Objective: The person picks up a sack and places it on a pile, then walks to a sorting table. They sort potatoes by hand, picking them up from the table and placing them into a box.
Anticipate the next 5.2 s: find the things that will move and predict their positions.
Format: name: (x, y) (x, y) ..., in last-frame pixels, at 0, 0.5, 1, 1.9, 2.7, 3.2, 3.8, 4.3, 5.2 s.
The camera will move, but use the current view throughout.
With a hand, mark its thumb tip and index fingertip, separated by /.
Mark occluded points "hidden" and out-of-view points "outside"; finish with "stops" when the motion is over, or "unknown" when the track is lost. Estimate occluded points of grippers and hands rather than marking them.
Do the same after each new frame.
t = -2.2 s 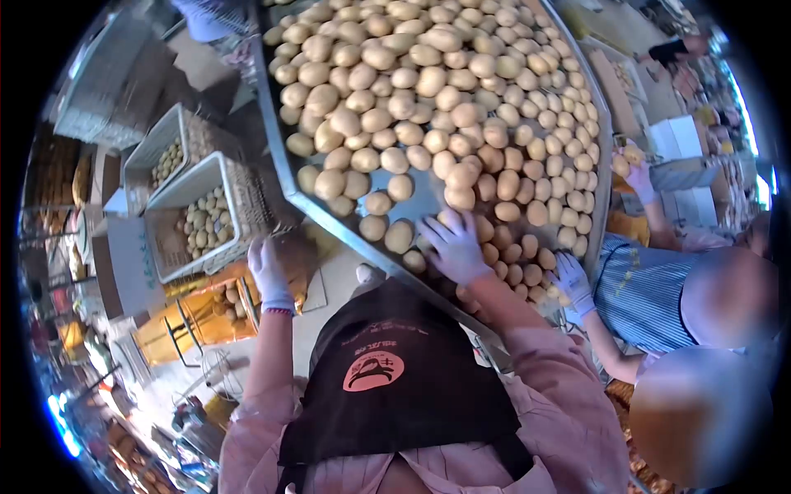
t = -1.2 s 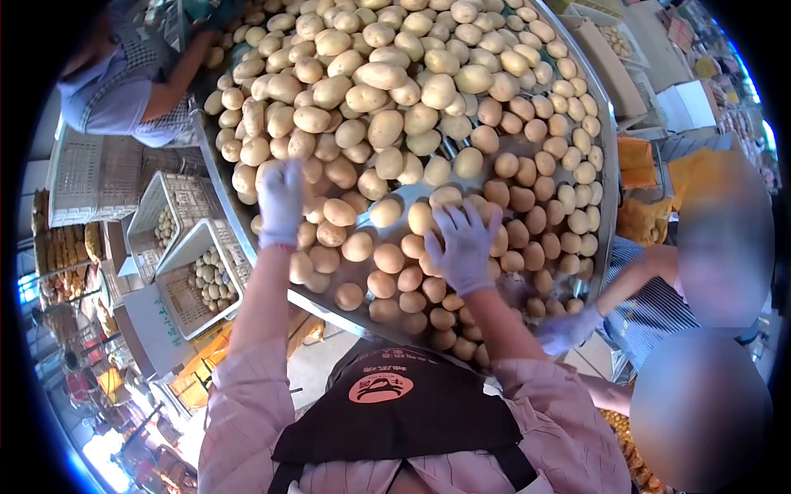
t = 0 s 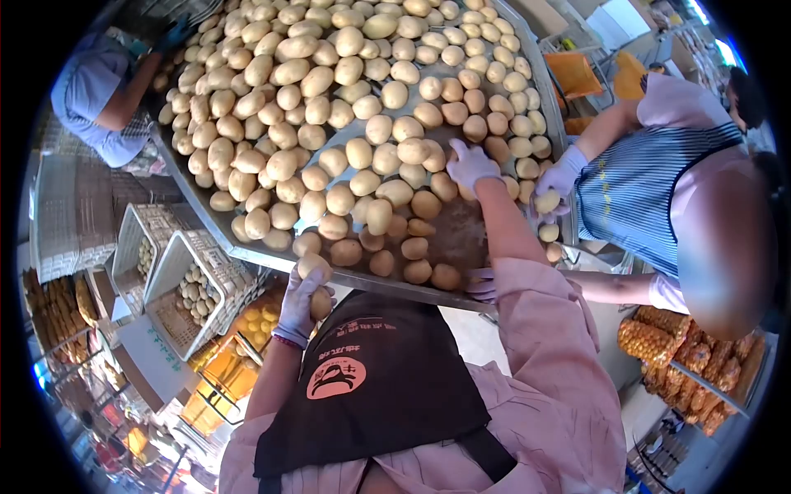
handful of potatoes: (316, 282) (323, 277) (302, 325) (242, 393) hidden hidden hidden hidden hidden
yellow potato: hidden hidden (273, 209) (218, 349) hidden hidden hidden hidden hidden
left hand: (318, 272)/(313, 261) (288, 266)/(324, 247) (270, 318)/(298, 296) (229, 407)/(229, 385) (246, 304)/(240, 302) (299, 282)/(279, 266) (326, 261)/(319, 241) (395, 263)/(389, 249) (288, 201)/(332, 203)
right hand: (451, 168)/(452, 148) (383, 197)/(389, 164) (272, 224)/(268, 191) (215, 360)/(201, 337) (441, 225)/(449, 197) (408, 218)/(409, 203) (414, 140)/(416, 139) (415, 239)/(410, 224) (402, 159)/(402, 126)

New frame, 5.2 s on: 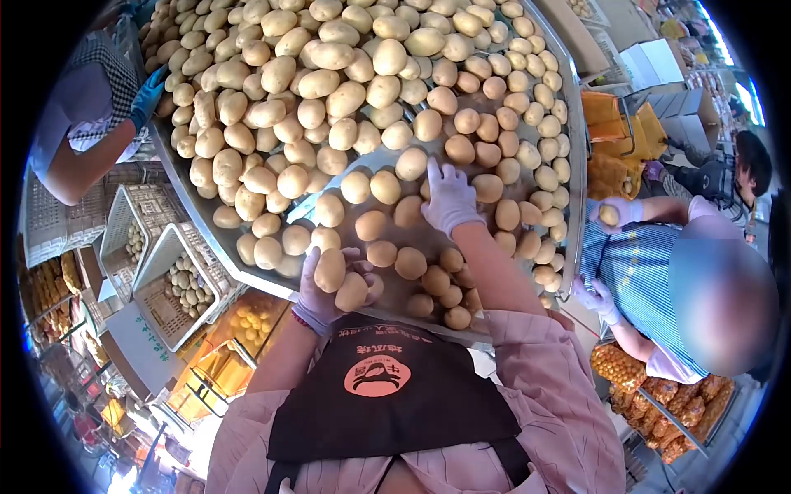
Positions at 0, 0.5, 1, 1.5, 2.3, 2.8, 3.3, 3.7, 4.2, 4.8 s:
handful of potatoes: (340, 279) (307, 284) (291, 328) (262, 395) hidden hidden hidden hidden hidden hidden
handful of potatoes: hidden hidden hidden hidden hidden hidden hidden hidden (358, 254) (341, 297)
left hand: (308, 244)/(356, 252) (275, 254)/(319, 250) (255, 309)/(281, 291) (243, 400)/(244, 384) (257, 319)/(235, 311) (317, 177)/(320, 165) (319, 65)/(301, 51) (379, 219)/(373, 185) (367, 273)/(361, 242) (331, 271)/(339, 284)
right hand: (427, 201)/(432, 165) (402, 188)/(402, 153) (318, 191)/(314, 169) (323, 213)/(329, 182) (389, 288)/(370, 269) (431, 161)/(431, 138) (373, 75)/(367, 53) (460, 230)/(461, 206) (458, 135)/(459, 115) (441, 119)/(451, 98)

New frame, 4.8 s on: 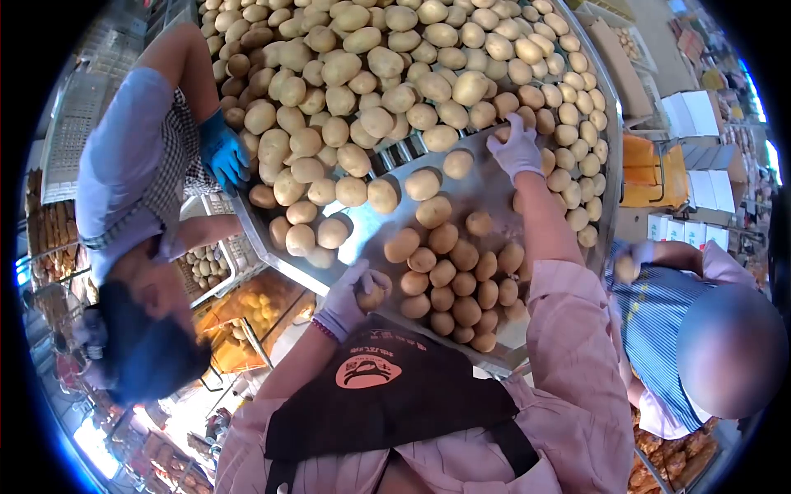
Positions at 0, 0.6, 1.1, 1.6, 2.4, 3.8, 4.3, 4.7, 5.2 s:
handful of potatoes: (370, 295) (375, 309) (342, 335) (255, 385) hidden hidden hidden hidden hidden
pair of potatoes: hidden (426, 215) (351, 200) (225, 368) hidden hidden hidden hidden hidden
oval yellow potato: hidden hidden hidden hidden hidden (318, 343) (306, 363) (261, 370) hidden
left hand: (364, 267)/(370, 282) (362, 287)/(390, 279) (319, 317)/(349, 308) (231, 385)/(245, 370) (326, 303)/(319, 282) (309, 324)/(321, 325) (281, 335)/(303, 327) (235, 360)/(243, 347) (298, 300)/(286, 284)
right hand: (492, 139)/(504, 121) (421, 226)/(426, 199) (345, 217)/(359, 179) (216, 360)/(218, 347) (449, 338)/(450, 323) (336, 251)/(331, 232) (297, 285)/(299, 258) (320, 308)/(315, 291) (423, 300)/(420, 281)

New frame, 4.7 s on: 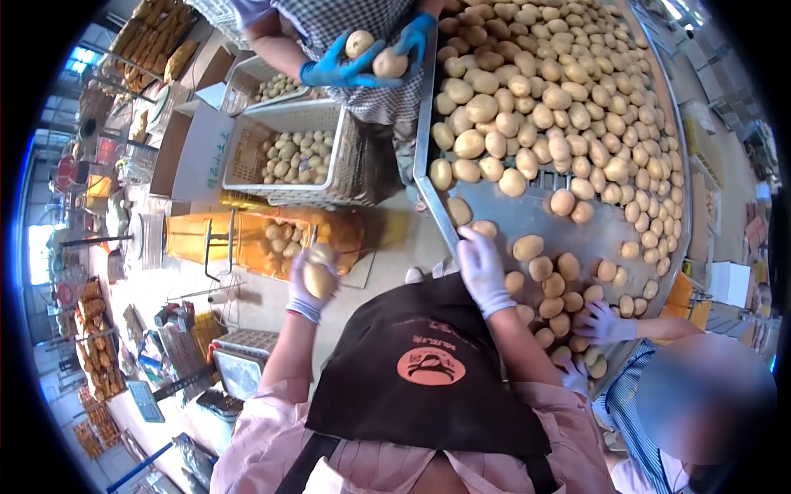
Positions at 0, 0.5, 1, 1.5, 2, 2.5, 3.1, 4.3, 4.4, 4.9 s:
handful of potatoes: hidden hidden hidden hidden hidden hidden (522, 254) (492, 278) (478, 281) (425, 288)
left hand: (298, 250)/(317, 245) (435, 229)/(442, 207) (566, 99)/(556, 83) (580, 168)/(579, 143) (515, 303)/(532, 298) (508, 263)/(522, 243) (531, 233)/(532, 248) (492, 244)/(515, 265) (478, 248)/(504, 269) (414, 254)/(436, 265)
right hand: (458, 246)/(460, 230) (520, 296)/(525, 280) (590, 85)/(603, 72) (593, 184)/(602, 172) (549, 329)/(568, 318) (605, 256)/(611, 250) (576, 255)/(587, 236) (495, 286)/(519, 262) (484, 288)/(508, 264) (469, 289)/(478, 264)

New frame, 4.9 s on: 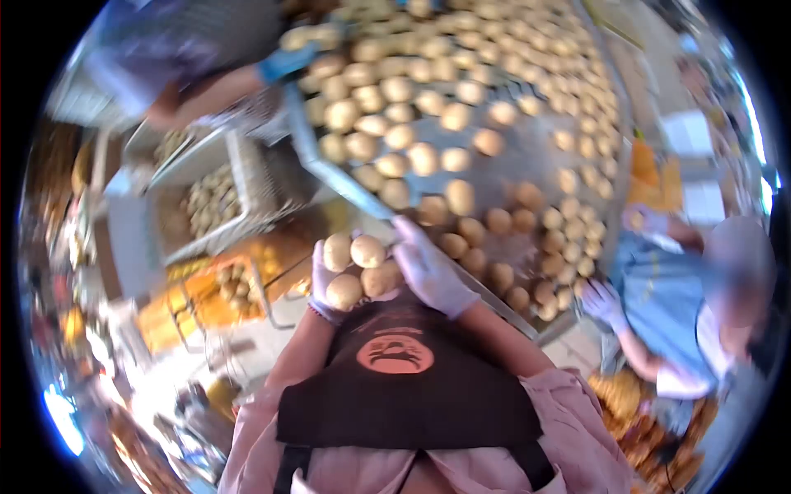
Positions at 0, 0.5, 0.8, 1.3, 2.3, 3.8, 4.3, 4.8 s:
handful of potatoes: (358, 269) (220, 321) hidden hidden hidden hidden hidden hidden
handful of potatoes: hidden hidden hidden hidden (455, 180) (352, 236) (216, 319) hidden
yellow potato: hidden hidden hidden hidden hidden (454, 198) (219, 294) hidden
left hand: (332, 240)/(358, 241) (199, 322)/(209, 305) (245, 247)/(242, 237) (380, 81)/(374, 67) (441, 168)/(455, 177) (318, 216)/(357, 207) (200, 328)/(215, 310) (314, 217)/(311, 204)
right hand: (402, 249)/(402, 220) (361, 253)/(357, 239) (408, 237)/(406, 213) (393, 86)/(396, 76) (510, 193)/(522, 181) (459, 205)/(454, 192) (229, 311)/(217, 268) (467, 239)/(463, 213)

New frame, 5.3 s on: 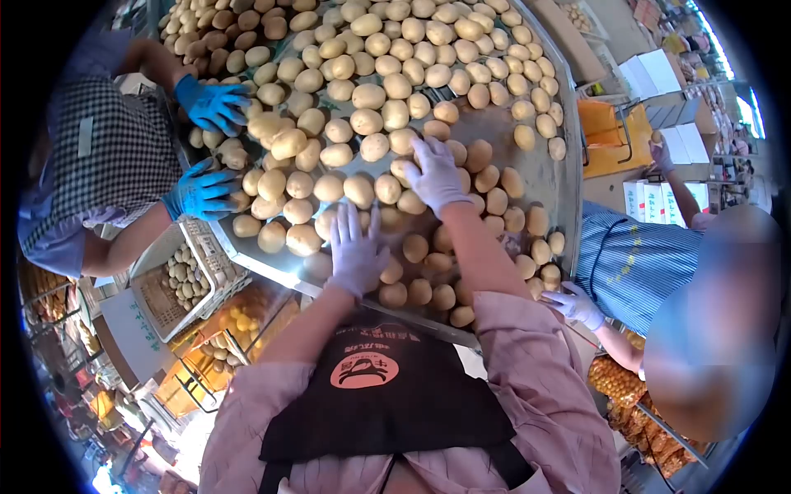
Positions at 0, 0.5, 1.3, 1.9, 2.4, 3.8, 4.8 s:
handful of potatoes: hidden hidden (272, 317) (210, 384) hidden hidden hidden
yellow potato: hidden hidden (295, 186) (201, 377) hidden hidden hidden
oval yellow potato: hidden hidden hidden hidden hidden (390, 323) (222, 381)
left hand: (384, 244)/(376, 207) (387, 214)/(382, 182) (239, 311)/(264, 297) (207, 392)/(210, 378) (268, 291)/(252, 273) (380, 303)/(392, 295) (209, 393)/(216, 375)
right hand: (413, 163)/(419, 138) (398, 212)/(390, 173) (296, 194)/(297, 172) (210, 387)/(205, 367) (500, 281)/(504, 270) (418, 298)/(409, 283) (452, 286)/(449, 263)

